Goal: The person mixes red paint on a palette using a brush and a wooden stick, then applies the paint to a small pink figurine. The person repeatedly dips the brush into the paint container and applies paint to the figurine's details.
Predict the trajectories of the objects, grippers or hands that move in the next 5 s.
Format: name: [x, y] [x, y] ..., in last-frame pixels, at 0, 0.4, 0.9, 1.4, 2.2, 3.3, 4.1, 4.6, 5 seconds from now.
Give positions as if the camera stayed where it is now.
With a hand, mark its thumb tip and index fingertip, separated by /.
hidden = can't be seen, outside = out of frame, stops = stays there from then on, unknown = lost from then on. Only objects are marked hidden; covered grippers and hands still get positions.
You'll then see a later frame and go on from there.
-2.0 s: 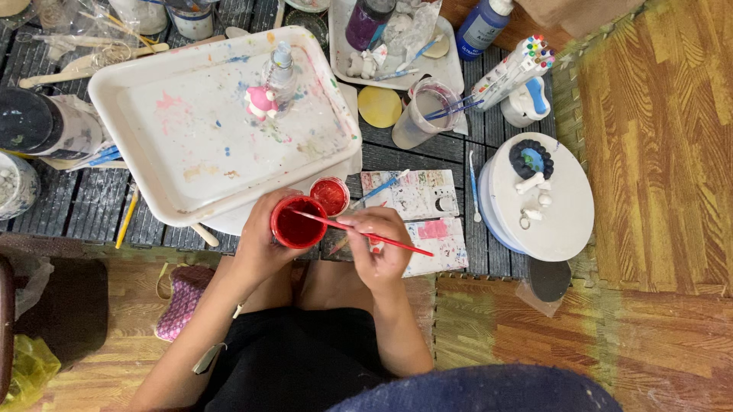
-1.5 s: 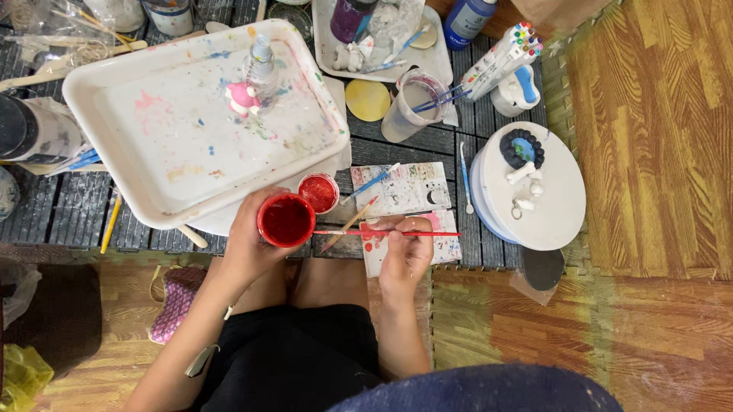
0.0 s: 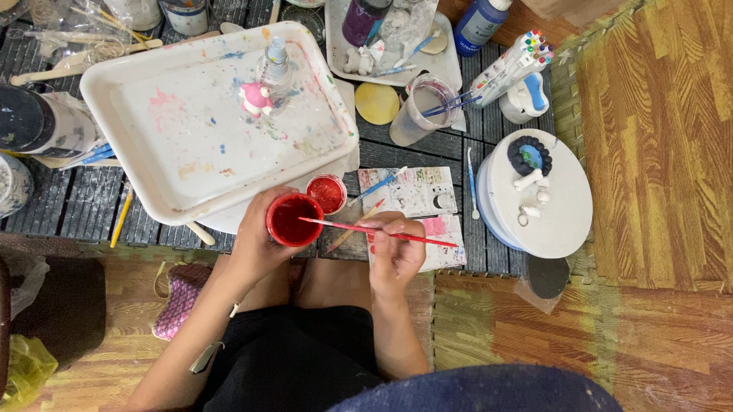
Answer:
red paintbrush: [380, 232] [360, 237] [355, 238] [369, 226] [369, 232] [368, 234] [359, 230] [371, 232] [398, 243]
right hand: [378, 232]/[388, 230] [348, 231]/[360, 232] [337, 230]/[349, 230] [370, 226]/[378, 222] [375, 229]/[381, 228] [371, 232]/[381, 227] [362, 228]/[371, 223] [374, 230]/[382, 225] [405, 245]/[414, 237]

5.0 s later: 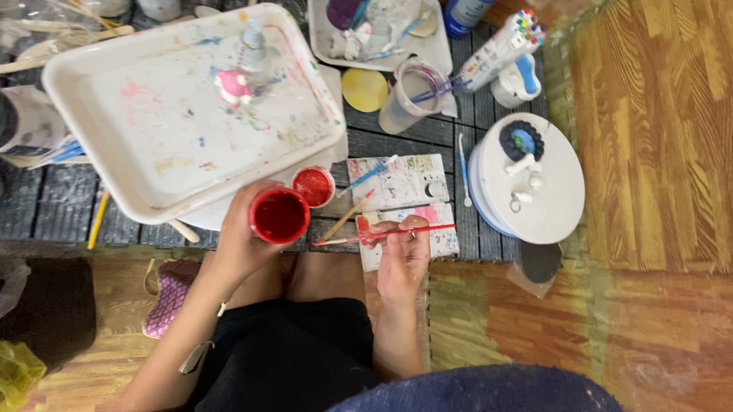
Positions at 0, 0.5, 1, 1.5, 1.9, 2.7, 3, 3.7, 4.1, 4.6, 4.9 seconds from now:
red paintbrush: [387, 233] [419, 257] stops
right hand: [394, 236]/[403, 227] [415, 255]/[428, 257] [411, 261]/[424, 262] [411, 259]/[421, 261] [411, 259]/[420, 260] [412, 257]/[421, 261] [407, 256]/[417, 258] [408, 265]/[419, 265] [412, 259]/[423, 259] stops

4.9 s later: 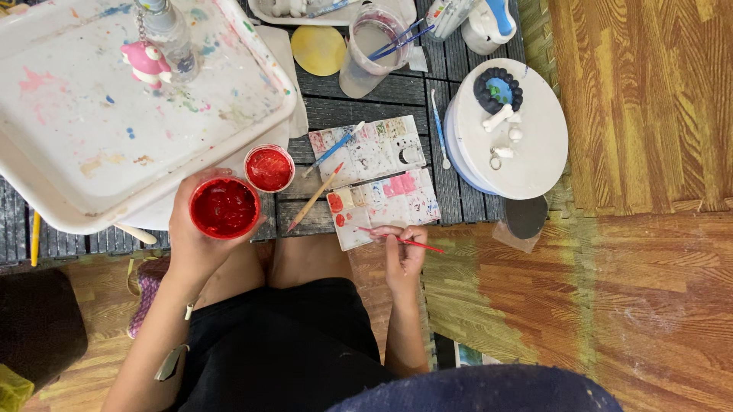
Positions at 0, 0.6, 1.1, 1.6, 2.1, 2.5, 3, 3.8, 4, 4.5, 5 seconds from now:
red paint jar: [225, 208] [224, 209] [226, 210] [226, 209] [224, 209] [210, 211] [194, 226] [241, 201] [245, 199] [245, 202] [232, 201]
white jar lid with red inside: [269, 168] [269, 168] [269, 168] [269, 168] [269, 168] [269, 168] [259, 180] [304, 208] [308, 204] [313, 208] [301, 201]
red paintbrush: [396, 238] [396, 231] [394, 233] [393, 239] [395, 243] [419, 229] [295, 170] [332, 193] [355, 177] [345, 186] [335, 175]
left hand: [262, 219]/[219, 175] [262, 218]/[220, 176] [261, 220]/[221, 177] [262, 220]/[221, 177] [261, 220]/[221, 176] [260, 224]/[215, 179] [236, 237]/[186, 190] [238, 207]/[261, 163] [240, 204]/[269, 167] [242, 198]/[281, 174] [231, 199]/[259, 167]
right hand: [390, 235]/[402, 235] [392, 228]/[402, 228] [389, 231]/[398, 228] [387, 240]/[397, 237] [388, 241]/[396, 247] [427, 226]/[419, 218] [257, 205]/[280, 156] [302, 231]/[316, 177] [309, 228]/[334, 179] [321, 193]/[322, 175] [298, 211]/[320, 177]

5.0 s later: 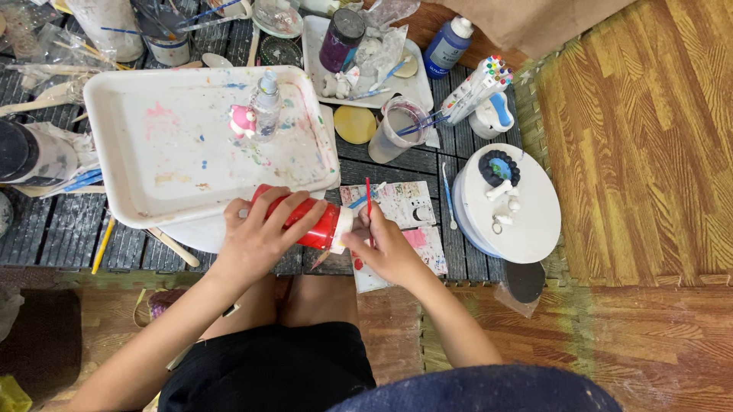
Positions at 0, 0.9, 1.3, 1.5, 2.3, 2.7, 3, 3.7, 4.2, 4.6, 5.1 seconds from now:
red paint jar: [298, 219] [283, 233] [258, 257] [224, 278] [113, 296] [128, 291] [26, 260] [52, 234] stops
white jar lid with red inside: [342, 230] [328, 239] [300, 255] [268, 274] [156, 292] [184, 284] outside outside stops
red paintbrush: [370, 215] [364, 225] [317, 230] [294, 233] [189, 244] [210, 236] [319, 223] [326, 185] [322, 157] [318, 164] [316, 167]
left hand: [291, 223]/[317, 198] [283, 247]/[306, 210] [256, 272]/[272, 230] [212, 284]/[228, 250] [97, 294]/[116, 271] [116, 286]/[130, 267] [67, 246]/outside [164, 226]/[106, 208] [255, 141]/[213, 90] [254, 146]/[208, 100] [251, 141]/[222, 106]
right hand: [337, 241]/[357, 217] [330, 261]/[356, 219] [302, 279]/[324, 236] [265, 300]/[280, 251] [163, 305]/[179, 244] [192, 277]/[207, 261] [333, 196]/[317, 220] [323, 180]/[326, 181] [316, 155]/[316, 148] [313, 159]/[310, 156] [309, 161]/[307, 157]

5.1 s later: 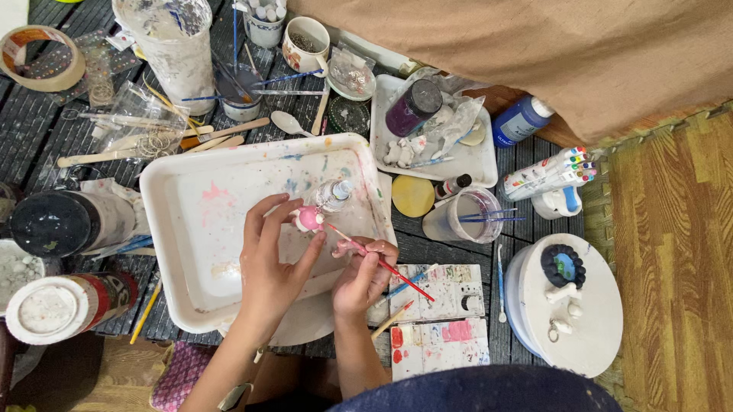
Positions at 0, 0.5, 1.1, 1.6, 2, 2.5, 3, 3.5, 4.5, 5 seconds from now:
right hand: [374, 254]/[371, 246] [373, 253]/[371, 244] [372, 251]/[369, 243] [371, 250]/[366, 243] [370, 251]/[365, 243] [363, 255]/[362, 248] [362, 255]/[361, 248] stops

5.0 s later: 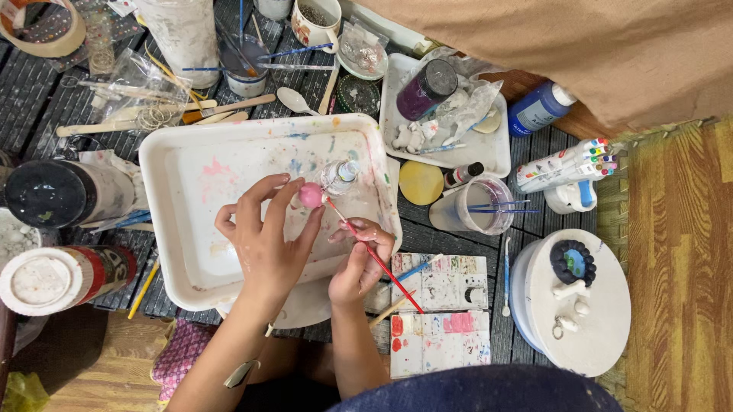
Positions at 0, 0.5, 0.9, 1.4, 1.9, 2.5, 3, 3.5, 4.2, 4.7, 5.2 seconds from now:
red paintbrush: [374, 255] [375, 254] [379, 253] [420, 303] [464, 331] [456, 336] [417, 264] [394, 233] stops
right hand: [363, 243]/[361, 234] [366, 242]/[363, 234] [371, 244]/[368, 235] [408, 293]/[409, 286] [441, 324]/[442, 324] [430, 331]/[430, 332] [392, 248]/[395, 243] [380, 222]/[375, 216] [377, 223]/[369, 219] [376, 221]/[367, 216] [383, 223]/[374, 216]

